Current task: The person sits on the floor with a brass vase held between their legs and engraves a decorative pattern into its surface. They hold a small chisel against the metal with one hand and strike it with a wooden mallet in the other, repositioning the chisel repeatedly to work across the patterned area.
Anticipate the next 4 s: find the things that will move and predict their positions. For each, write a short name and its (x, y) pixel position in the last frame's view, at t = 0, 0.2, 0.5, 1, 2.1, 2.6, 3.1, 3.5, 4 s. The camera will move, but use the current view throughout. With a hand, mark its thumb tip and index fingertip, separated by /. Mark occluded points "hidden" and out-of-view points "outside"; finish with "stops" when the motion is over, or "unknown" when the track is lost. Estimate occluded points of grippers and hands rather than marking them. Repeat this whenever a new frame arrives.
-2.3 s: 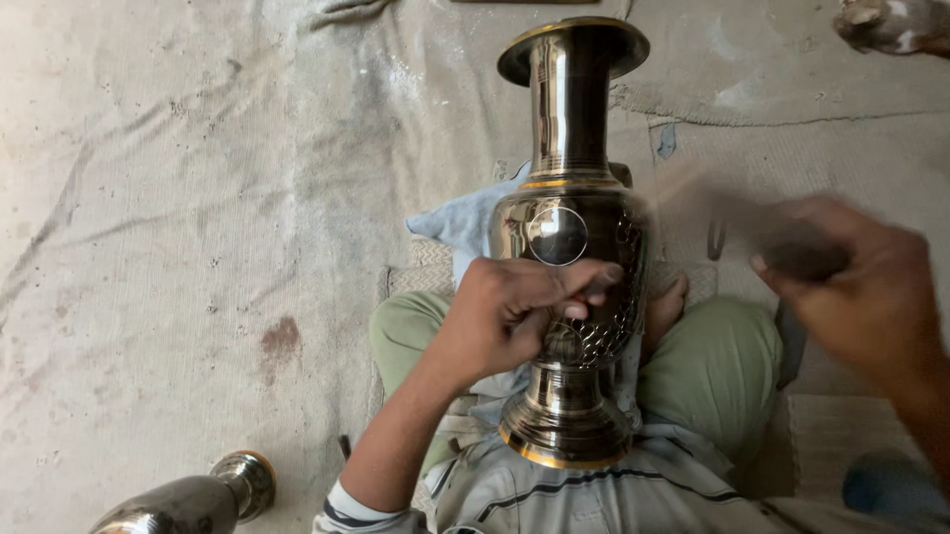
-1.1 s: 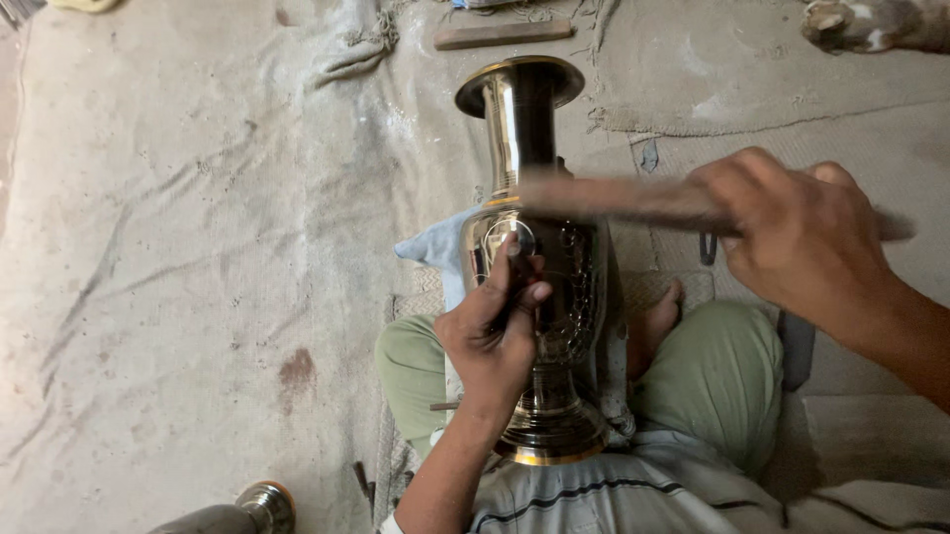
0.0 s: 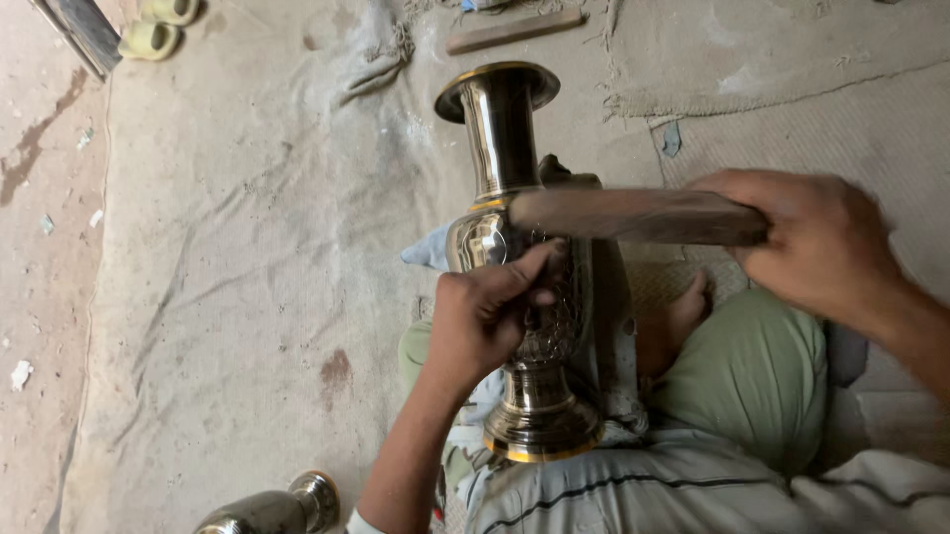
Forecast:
flat wooden mallet stick: (668, 217) (685, 268) (808, 327) (657, 285) (646, 138) (618, 166) (549, 97) (585, 134) (647, 130)
small chisel with red band: (545, 274) (569, 289) (579, 313) (549, 263) (504, 274) (488, 285) (485, 258) (489, 252) (518, 245)
left hand: (524, 292)/(555, 245) (532, 309)/(585, 267) (528, 324)/(570, 319) (546, 283)/(566, 232) (512, 285)/(501, 246) (501, 294)/(471, 256) (507, 267)/(454, 226) (503, 266)/(463, 226) (515, 259)/(518, 219)
right hand: (720, 239)/(702, 199) (702, 296)/(712, 254) (692, 327)/(712, 326) (684, 323)/(697, 275) (656, 198)/(659, 166) (696, 147)/(659, 141) (637, 132)/(590, 73) (636, 94)/(585, 98) (683, 186)/(670, 154)

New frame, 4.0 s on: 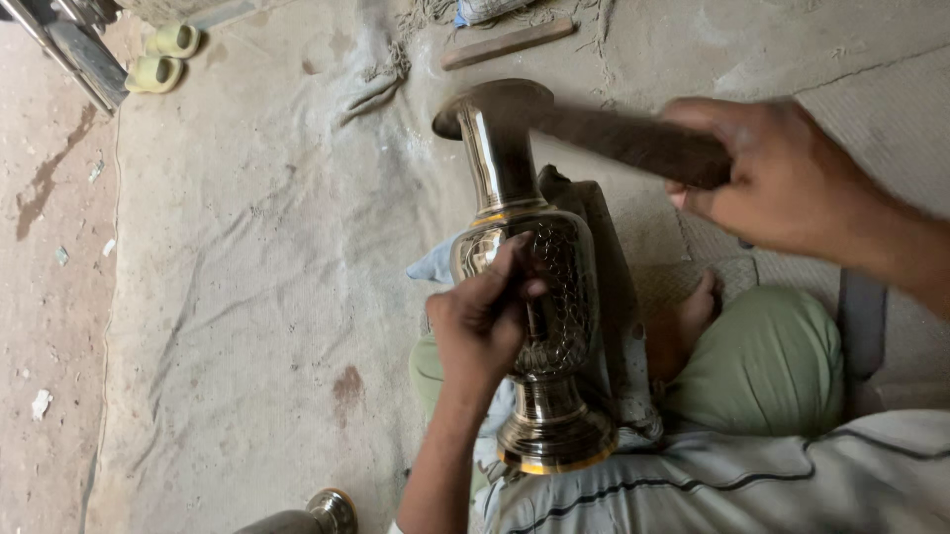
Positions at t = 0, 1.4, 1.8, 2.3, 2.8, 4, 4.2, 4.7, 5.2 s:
flat wooden mallet stick: (646, 144) (768, 233) (789, 202) (639, 176) (543, 130) (671, 245) (662, 253) (715, 217) (602, 171)
small chisel with red band: (525, 264) (578, 273) (567, 270) (509, 268) (494, 284) (555, 266) (561, 274) (553, 276) (500, 281)
left hand: (524, 278)/(524, 239) (553, 291)/(595, 270) (541, 290)/(586, 255) (513, 277)/(510, 246) (504, 289)/(467, 260) (546, 293)/(569, 235) (535, 293)/(580, 250) (538, 295)/(565, 252) (512, 287)/(499, 266)
right hand: (687, 195)/(671, 165) (670, 293)/(682, 295) (690, 281)/(702, 273) (678, 185)/(638, 158) (632, 145)/(558, 106) (702, 288)/(706, 237) (703, 296)/(698, 245) (691, 255)/(705, 236) (657, 157)/(596, 146)

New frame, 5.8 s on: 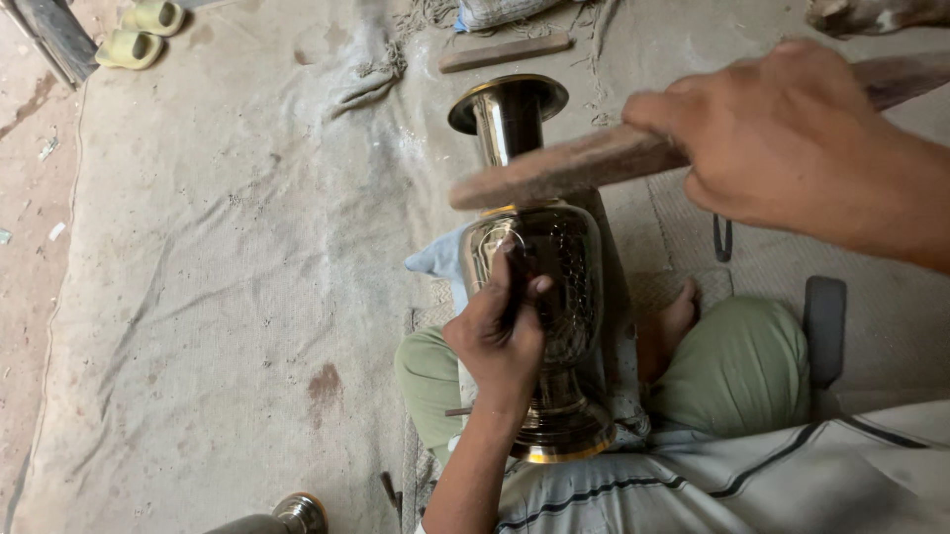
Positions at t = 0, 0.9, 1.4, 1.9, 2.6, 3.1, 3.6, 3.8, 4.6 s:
flat wooden mallet stick: (646, 150) (648, 158) (696, 232) (696, 316) (668, 305) (665, 241) (642, 162) (634, 144) (629, 199)
small chisel with red band: (518, 270) (525, 275) (567, 272) (590, 300) (425, 201) (549, 182) (548, 188) (541, 185) (548, 191)
left hand: (531, 280)/(507, 244) (518, 289)/(513, 256) (552, 284)/(575, 248) (556, 316)/(590, 306) (447, 217)/(433, 179) (545, 207)/(558, 172) (543, 215)/(561, 182) (541, 214)/(555, 181) (545, 219)/(554, 198)
right hand: (708, 153)/(648, 111) (727, 170)/(653, 131) (697, 256)/(699, 213) (680, 334)/(699, 313) (663, 343)/(687, 306) (647, 298)/(664, 267) (636, 225)/(625, 194) (639, 209)/(631, 185) (669, 231)/(649, 203)

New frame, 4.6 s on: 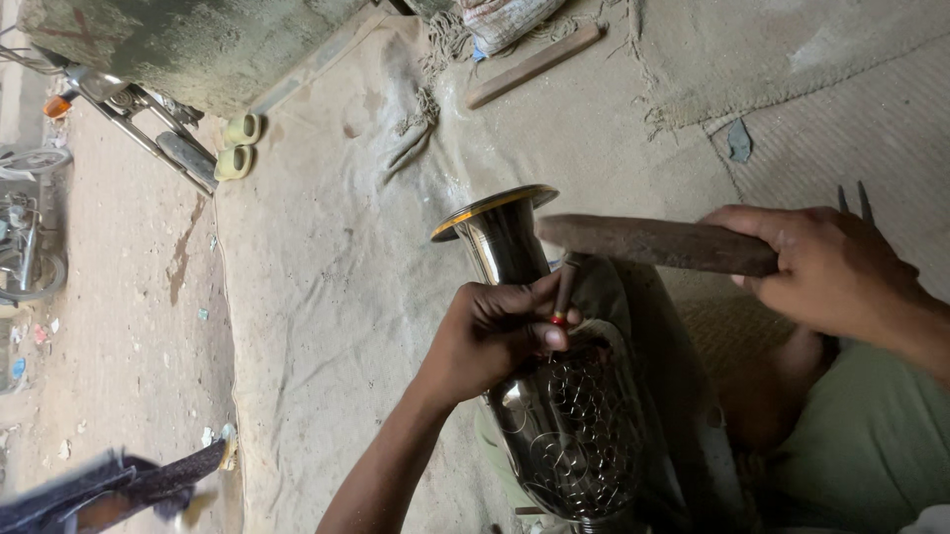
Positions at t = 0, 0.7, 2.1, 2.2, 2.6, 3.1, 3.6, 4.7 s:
flat wooden mallet stick: (690, 246) (721, 307) (685, 247) (672, 239) (696, 240) (765, 346) (683, 214) (693, 260)
small chisel with red band: (563, 300) (598, 337) (530, 315) (556, 308) (570, 321) (598, 363) (543, 325) (559, 330)
left hand: (563, 336)/(572, 305) (583, 360)/(620, 333) (548, 349)/(540, 307) (562, 346)/(566, 315) (570, 355)/(587, 311) (576, 377)/(623, 354) (553, 354)/(555, 313) (566, 357)/(572, 306)
right hand: (752, 282)/(719, 246) (747, 342)/(752, 312) (772, 258)/(698, 236) (749, 269)/(707, 225) (718, 293)/(720, 257) (758, 372)/(775, 351) (721, 272)/(711, 245) (744, 290)/(710, 252)

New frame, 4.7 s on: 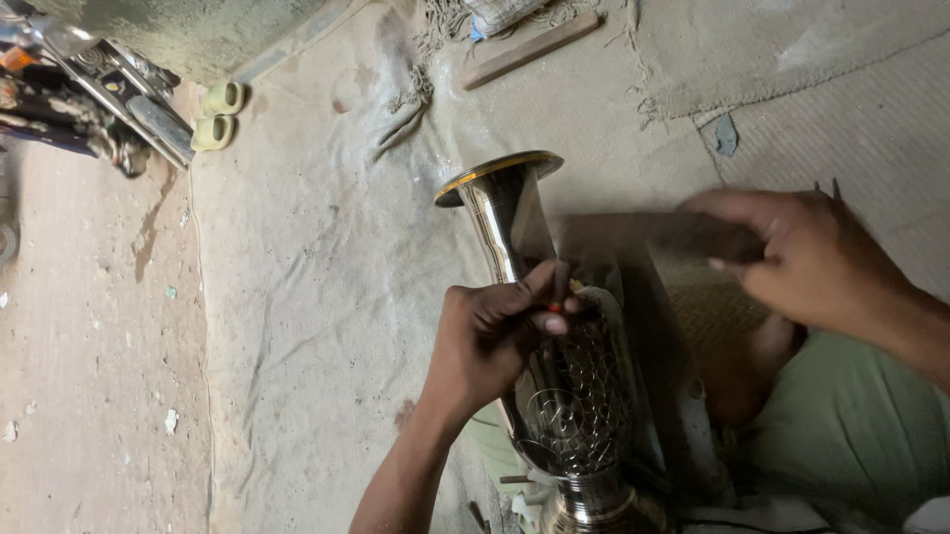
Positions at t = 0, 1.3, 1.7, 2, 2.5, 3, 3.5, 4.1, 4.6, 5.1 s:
flat wooden mallet stick: (683, 236) (620, 143) (682, 182) (715, 253) (849, 199) (706, 243) (587, 228) (651, 231) (853, 278) (641, 236)
small chisel with red band: (558, 291) (513, 323) (527, 312) (550, 302) (583, 327) (540, 321) (501, 346) (529, 330) (586, 348) (520, 354)
left hand: (563, 318)/(572, 267) (523, 328)/(506, 298) (545, 325)/(519, 280) (558, 321)/(552, 270) (563, 347)/(595, 304) (536, 324)/(545, 304) (525, 349)/(483, 320) (524, 340)/(526, 286) (560, 355)/(605, 321) (524, 357)/(516, 340)
right hand: (730, 265)/(700, 229) (710, 207)/(700, 187) (782, 211)/(724, 177) (739, 283)/(705, 241) (764, 310)/(769, 284) (760, 261)/(729, 211) (706, 227)/(669, 215) (724, 234)/(681, 208) (742, 340)/(758, 317) (735, 229)/(654, 206)

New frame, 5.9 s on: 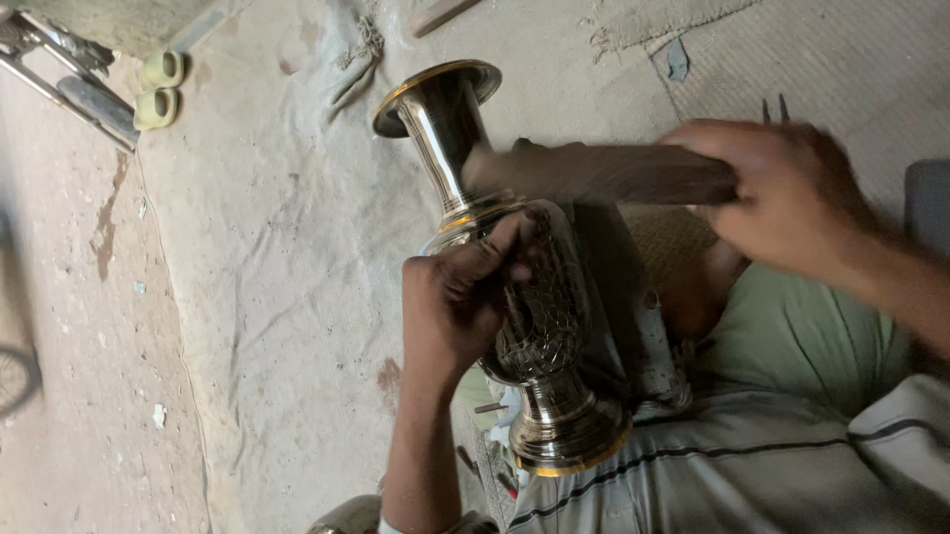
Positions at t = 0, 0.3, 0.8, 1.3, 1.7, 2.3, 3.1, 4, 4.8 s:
flat wooden mallet stick: (638, 174) (795, 166) (584, 143) (651, 84) (735, 200) (650, 88) (649, 136) (619, 193) (673, 284)
small chisel with red band: (520, 248) (546, 259) (477, 273) (489, 255) (544, 267) (494, 273) (509, 268) (495, 297) (551, 300)
left hand: (510, 263)/(524, 209) (502, 286)/(549, 244) (483, 287)/(462, 248) (486, 269)/(482, 223) (507, 300)/(552, 253) (494, 287)/(486, 248) (507, 291)/(510, 238) (501, 297)/(491, 257) (527, 325)/(567, 298)
right hand: (703, 201)/(683, 161) (689, 257)/(697, 229) (671, 125)/(599, 104) (663, 169)/(623, 131) (700, 246)/(720, 227) (671, 161)/(630, 119) (692, 195)/(674, 163) (698, 185)/(637, 160) (702, 286)/(699, 261)

